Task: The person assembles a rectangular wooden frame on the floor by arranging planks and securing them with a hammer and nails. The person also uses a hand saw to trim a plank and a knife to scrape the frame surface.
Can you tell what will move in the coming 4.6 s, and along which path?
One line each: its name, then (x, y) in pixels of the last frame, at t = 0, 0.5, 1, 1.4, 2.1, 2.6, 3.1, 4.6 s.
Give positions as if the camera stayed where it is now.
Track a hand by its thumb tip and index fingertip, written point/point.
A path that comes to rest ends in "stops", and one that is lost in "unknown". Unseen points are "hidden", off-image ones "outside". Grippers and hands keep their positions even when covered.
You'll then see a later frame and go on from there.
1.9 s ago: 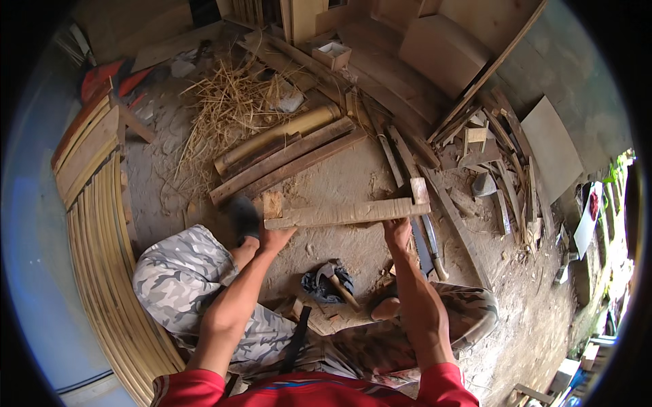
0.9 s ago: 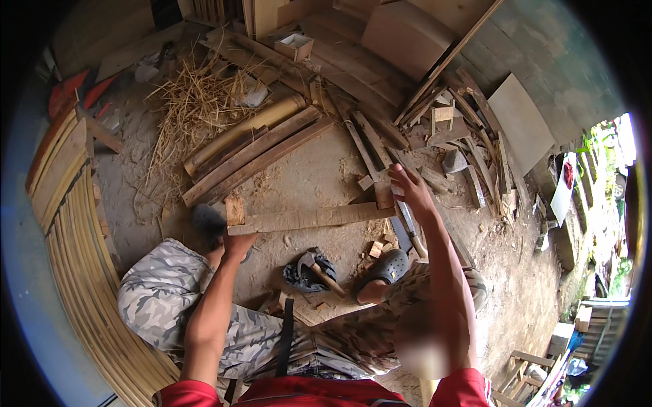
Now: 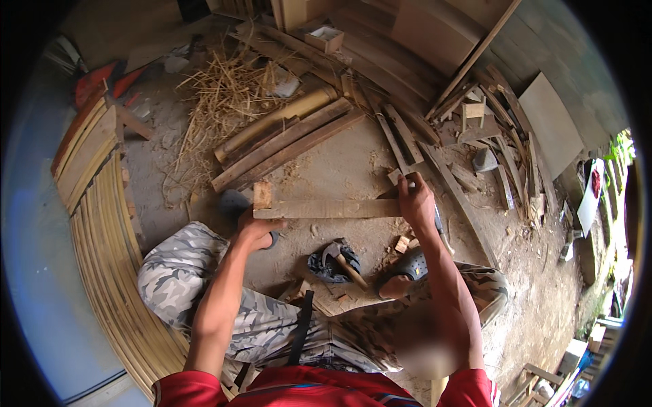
U-shaped wooden frame: (331, 209) (340, 212) (347, 215) (344, 212) (324, 211) (337, 210) (333, 211) (328, 210)
left hand: (275, 219)/(268, 206) (311, 177)/(295, 166) (310, 188)/(297, 182) (308, 192)/(298, 182) (271, 158)/(271, 158) (283, 158)/(275, 171) (275, 161)/(263, 171) (297, 141)/(289, 120)
right hand: (401, 178)/(407, 179) (397, 176)/(397, 172) (391, 186)/(394, 181) (394, 200)/(394, 184) (391, 177)/(395, 177) (426, 154)/(423, 155) (404, 139)/(414, 129) (380, 175)/(390, 157)

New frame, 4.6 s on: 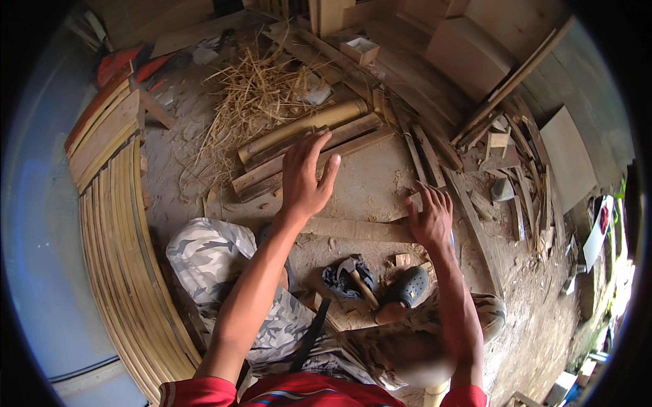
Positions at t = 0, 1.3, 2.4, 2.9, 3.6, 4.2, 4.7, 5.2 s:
U-shaped wooden frame: (357, 230) (347, 236) (346, 237) (347, 231) (355, 230) (352, 204) (181, 166) (153, 193)
long wooden plank: (331, 155) (320, 168) (326, 180) (322, 171) (317, 173) stops
left hand: (336, 159)/(330, 136) (310, 181)/(306, 158) (299, 203)/(292, 181) (283, 192)/(286, 176) (308, 293)/(305, 275) (337, 226)/(316, 209) (188, 166)/(186, 179) (161, 195)/(152, 207)
right hand: (409, 200)/(420, 183) (371, 222)/(382, 211) (377, 216)/(382, 210) (394, 201)/(399, 188) (411, 242)/(432, 201) (435, 186)/(453, 160) (406, 194)/(418, 166) (375, 207)/(381, 180)

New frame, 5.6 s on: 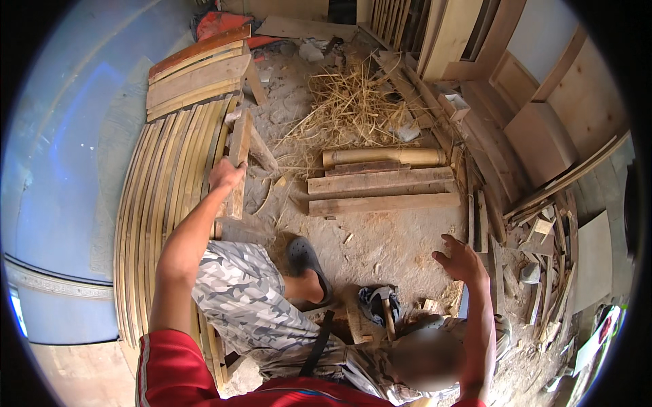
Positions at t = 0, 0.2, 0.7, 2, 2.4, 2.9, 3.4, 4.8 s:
U-shaped wooden frame: (237, 163) (236, 162) (237, 164) (254, 154) stops
long wooden plank: (383, 203) (383, 203) (383, 203) (391, 206) (394, 215) (413, 227) (431, 247) (441, 262)
left hand: (246, 165)/(228, 167) (244, 164)/(227, 165) (243, 170)/(221, 158) (342, 225)/(345, 199) (341, 241)/(343, 217) (366, 264)/(364, 235) (403, 292)/(392, 275) (431, 289)/(422, 288)
right hand: (436, 254)/(447, 235) (437, 255)/(448, 234) (430, 259)/(441, 239) (436, 300)/(448, 283) (427, 307)/(438, 293) (406, 302)/(416, 292) (379, 298)/(397, 293) (423, 301)/(408, 297)

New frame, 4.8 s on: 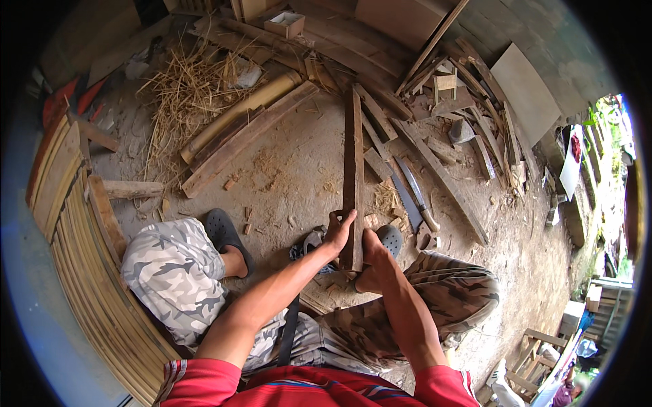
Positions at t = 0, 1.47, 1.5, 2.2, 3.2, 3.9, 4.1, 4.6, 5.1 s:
long wooden plank: (352, 175) (331, 150) (334, 148) (339, 149) (343, 170) stops
long wooden plank: (250, 137) (241, 135) (248, 133) (269, 144) (286, 167) (281, 178) (281, 178) (279, 187) (279, 187)
left hand: (353, 211)/(346, 213) (213, 198)/(195, 189) (204, 196)/(185, 187) (243, 214)/(230, 208) (285, 242)/(270, 238) (287, 257)/(269, 246) (288, 252)/(268, 243) (158, 202)/(135, 195) (128, 246)/(101, 237)
right hand: (357, 223)/(340, 228) (347, 228)/(358, 230) (345, 228)/(357, 229) (340, 229)/(356, 227) (337, 249)/(348, 249) (334, 253)/(346, 254) (333, 246)/(359, 231) (299, 224)/(318, 203) (308, 228)/(321, 214)

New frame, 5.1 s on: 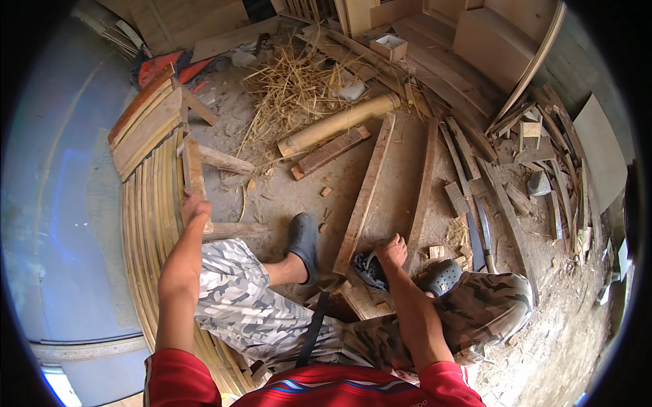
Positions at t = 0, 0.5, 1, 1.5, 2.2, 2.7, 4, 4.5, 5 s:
U-shaped wooden frame: (194, 181) (203, 155) (324, 105) (399, 164) (384, 175) (386, 176) (381, 166) (374, 170) (372, 169)
left hand: (207, 204)/(184, 188) (205, 187)/(192, 151) (273, 135)/(311, 90) (364, 174)/(398, 150) (352, 183)/(377, 163) (350, 181)/(363, 162) (319, 217)/(304, 206) (321, 228)/(305, 220) (324, 226)/(307, 217)
right hand: (381, 243)/(396, 234) (381, 241)/(394, 233) (387, 214)/(416, 204) (415, 266)/(428, 268) (399, 273)/(412, 276) (393, 269)/(403, 276) (381, 260)/(398, 261) (405, 256)/(410, 261) (379, 297)/(387, 296)

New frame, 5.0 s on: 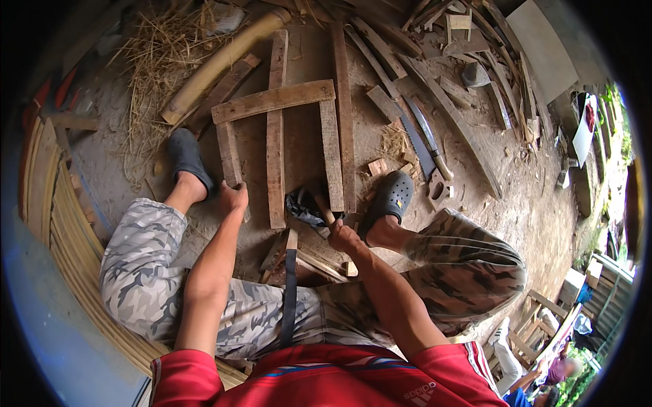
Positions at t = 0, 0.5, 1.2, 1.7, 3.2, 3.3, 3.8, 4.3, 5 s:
U-shaped wooden frame: (273, 100) (275, 100) (275, 100) (275, 100) (272, 105) (272, 106) (276, 104) (279, 102) (302, 94)
claw hammer with wooden handle: (328, 215) (334, 233) (331, 249) stops
black plastic bag: (308, 209) (308, 209) (326, 232) (325, 239) stops
left hand: (242, 181)/(222, 180) (330, 200)/(317, 181) (335, 217)/(317, 204) (323, 202)/(311, 201) (326, 190)/(304, 177) (302, 180)/(290, 171) (242, 183)/(214, 172) (235, 181)/(217, 171) (253, 174)/(234, 165)
right hand: (332, 231)/(339, 227) (352, 254)/(348, 245) (336, 221)/(341, 220) (353, 220)/(354, 223) (333, 204)/(352, 189) (339, 190)/(355, 182) (317, 190)/(337, 174) (326, 184)/(346, 163) (349, 186)/(370, 168)

